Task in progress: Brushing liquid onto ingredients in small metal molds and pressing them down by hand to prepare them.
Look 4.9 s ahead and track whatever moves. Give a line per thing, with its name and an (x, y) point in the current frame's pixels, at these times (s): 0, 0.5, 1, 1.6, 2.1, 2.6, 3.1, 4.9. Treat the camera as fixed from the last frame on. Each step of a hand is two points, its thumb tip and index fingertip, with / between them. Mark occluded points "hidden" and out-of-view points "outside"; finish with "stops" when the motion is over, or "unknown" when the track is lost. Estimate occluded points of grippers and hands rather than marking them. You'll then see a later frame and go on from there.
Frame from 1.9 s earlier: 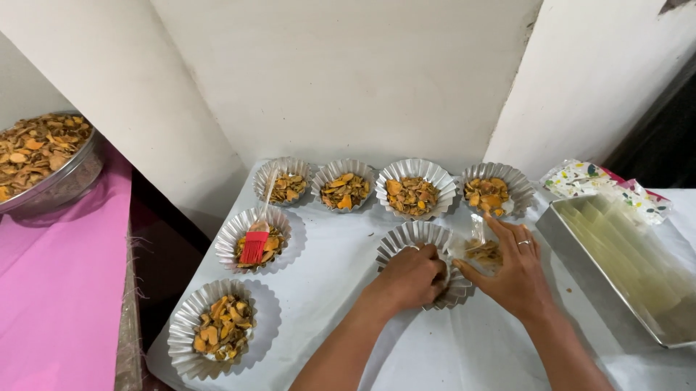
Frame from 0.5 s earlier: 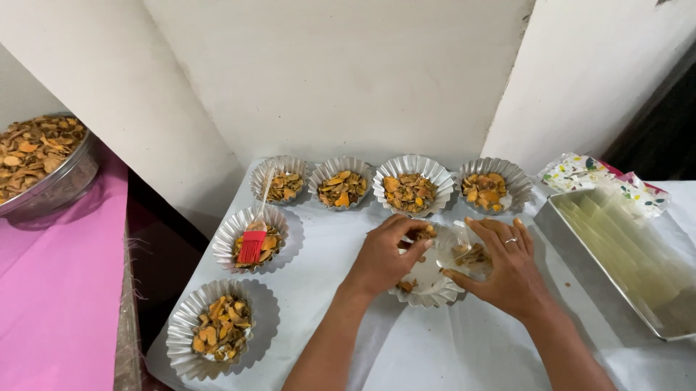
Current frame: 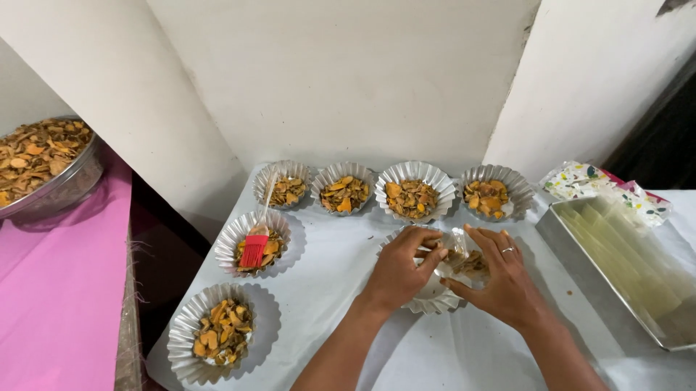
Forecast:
left hand: (443, 251)/(442, 235) (434, 249)/(447, 236) (409, 286)/(418, 271) (410, 288)/(414, 279) (448, 246)/(452, 240) (420, 280)/(426, 274) (418, 289)/(428, 274) (440, 258)/(441, 255)
right hand: (447, 285)/(466, 227) (446, 287)/(466, 228) (446, 285)/(469, 229) (446, 285)/(465, 229) (440, 288)/(461, 235) (458, 274)/(491, 224) (446, 280)/(470, 225) (502, 307)/(544, 242)

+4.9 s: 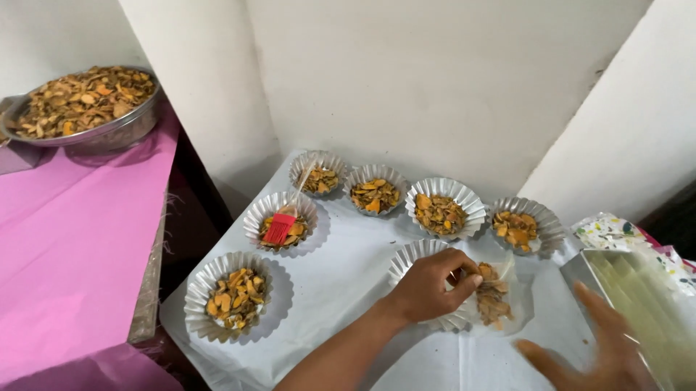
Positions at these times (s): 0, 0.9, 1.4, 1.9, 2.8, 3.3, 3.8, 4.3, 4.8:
small clear plastic bag of dried slices: (493, 293) (510, 290) (504, 290) (503, 293) (484, 294) stops
left hand: (476, 280)/(477, 278) (435, 275)/(449, 261) (430, 282)/(450, 269) (436, 300)/(439, 281) (469, 268)/(467, 266) (444, 276)/(452, 264) (425, 311)/(443, 296) (431, 297)/(443, 285) (477, 274)/(479, 265)
right hand: (526, 346)/(583, 290) (487, 308)/(540, 257) (485, 308)/(533, 258) (483, 311)/(528, 259) (465, 317)/(500, 257) (470, 313)/(511, 256) (473, 314)/(512, 256) (473, 316)/(512, 257) (466, 319)/(504, 263)

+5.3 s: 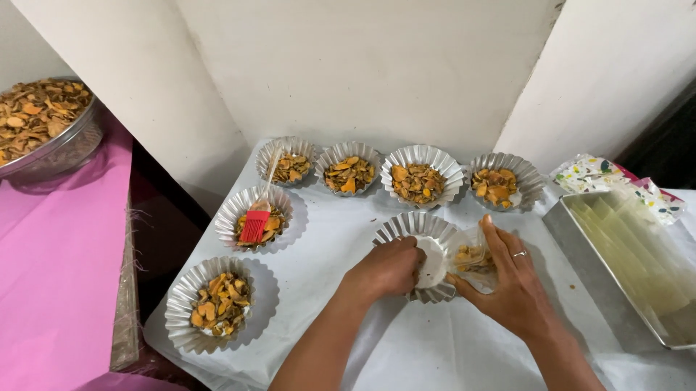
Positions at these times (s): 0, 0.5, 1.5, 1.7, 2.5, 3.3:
small clear plastic bag of dried slices: (471, 260) (470, 260) (463, 288) (466, 287) (468, 296) (473, 300)
left hand: (404, 277)/(411, 274) (406, 272)/(414, 264) (452, 263)/(454, 253) (455, 273)/(457, 265) (465, 269)/(457, 262) (464, 264)/(445, 268)
right hand: (455, 284)/(486, 220) (455, 284)/(486, 221) (482, 259)/(459, 243) (486, 258)/(464, 241) (475, 266)/(467, 265) (483, 265)/(481, 265)

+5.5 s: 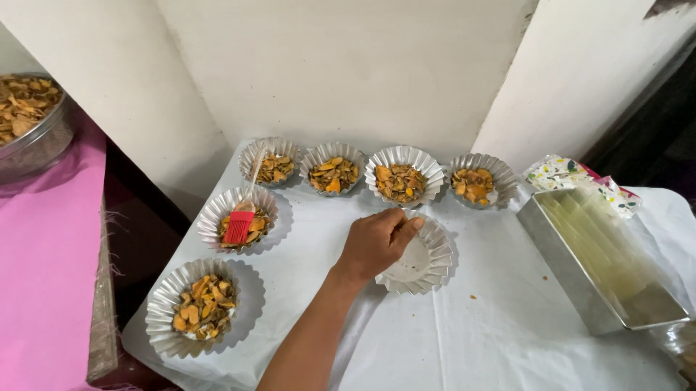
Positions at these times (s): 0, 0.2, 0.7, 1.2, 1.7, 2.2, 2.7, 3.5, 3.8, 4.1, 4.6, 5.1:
fluted metal mold, nearly empty: (411, 254) (411, 254) (411, 254) (411, 254) (417, 254) (513, 260) stops
fluted metal mold with dried slices: (193, 307) (193, 307) (193, 307) (193, 307) (226, 306) (384, 258) (408, 238) (422, 235) stops
red silicone brush with clear handle: (245, 205) (245, 205) (245, 205) (245, 205) (245, 205) (245, 205) (245, 205) (243, 180) (243, 167) (327, 193) (352, 205) (379, 205)
left hand: (420, 223)/(402, 239) (419, 221)/(402, 237) (429, 228)/(413, 236) (338, 279)/(319, 270) (271, 326)/(260, 315) (412, 295)/(414, 285) (430, 285)/(446, 255) (247, 191)/(243, 192) (236, 160)/(239, 159) (336, 183)/(322, 180) (381, 212)/(357, 203) (411, 205)/(393, 203)

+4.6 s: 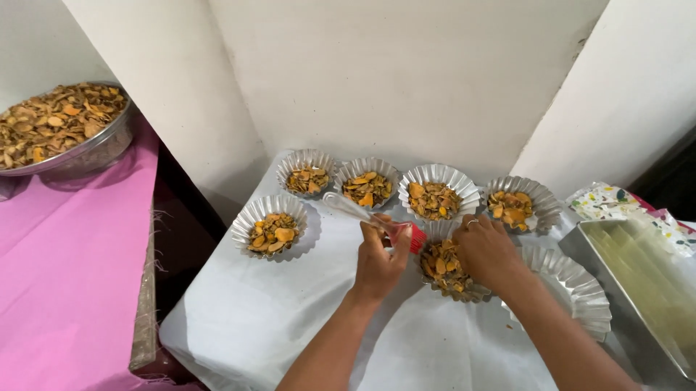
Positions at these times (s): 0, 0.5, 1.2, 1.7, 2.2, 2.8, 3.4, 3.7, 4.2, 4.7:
red silicone brush with clear handle: (381, 224) (410, 226) (405, 236) (408, 235) (431, 246) (412, 235) (414, 247) (403, 232) (395, 231) (434, 254)
dried orange slice: hidden (472, 247) (530, 261) (562, 302) stops
left hand: (410, 233)/(386, 222) (443, 229)/(423, 226) (427, 236)/(420, 234) (432, 236)/(428, 234) (450, 251)/(446, 246) (442, 239)/(429, 238) (444, 245)/(428, 241) (428, 234)/(422, 233) (422, 227)/(410, 225) (456, 251)/(445, 248)
right hand: (457, 249)/(461, 247) (467, 252)/(467, 244) (542, 268)/(533, 259) (466, 261)/(464, 256) (490, 251)/(485, 247) (482, 265)/(479, 256) (478, 261)/(473, 254) (521, 262)/(517, 255) (445, 268)/(454, 266) (465, 262)/(465, 258)

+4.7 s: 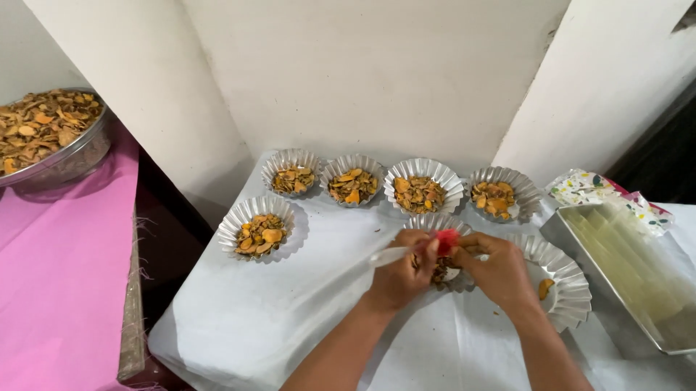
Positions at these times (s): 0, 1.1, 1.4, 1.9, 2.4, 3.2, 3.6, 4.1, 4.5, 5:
red silicone brush with clear handle: (421, 247) (416, 248) (393, 233) (380, 226) (398, 238) (386, 225) (397, 241) (387, 230) (391, 223) (414, 238)
left hand: (443, 242)/(432, 241) (440, 245)/(425, 241) (421, 232)/(410, 228) (408, 221)/(394, 219) (423, 236)/(410, 231) (412, 222)/(402, 218) (427, 240)/(414, 237) (413, 229)/(406, 224) (410, 221)/(400, 219) (434, 238)/(422, 234)
right hand: (453, 253)/(452, 249) (458, 243)/(453, 244) (497, 248)/(498, 251) (435, 242)/(435, 234) (455, 240)/(455, 235) (445, 259)/(445, 252) (454, 252)/(454, 248) (500, 253)/(510, 258) (452, 247)/(457, 244) (464, 240)/(466, 243)

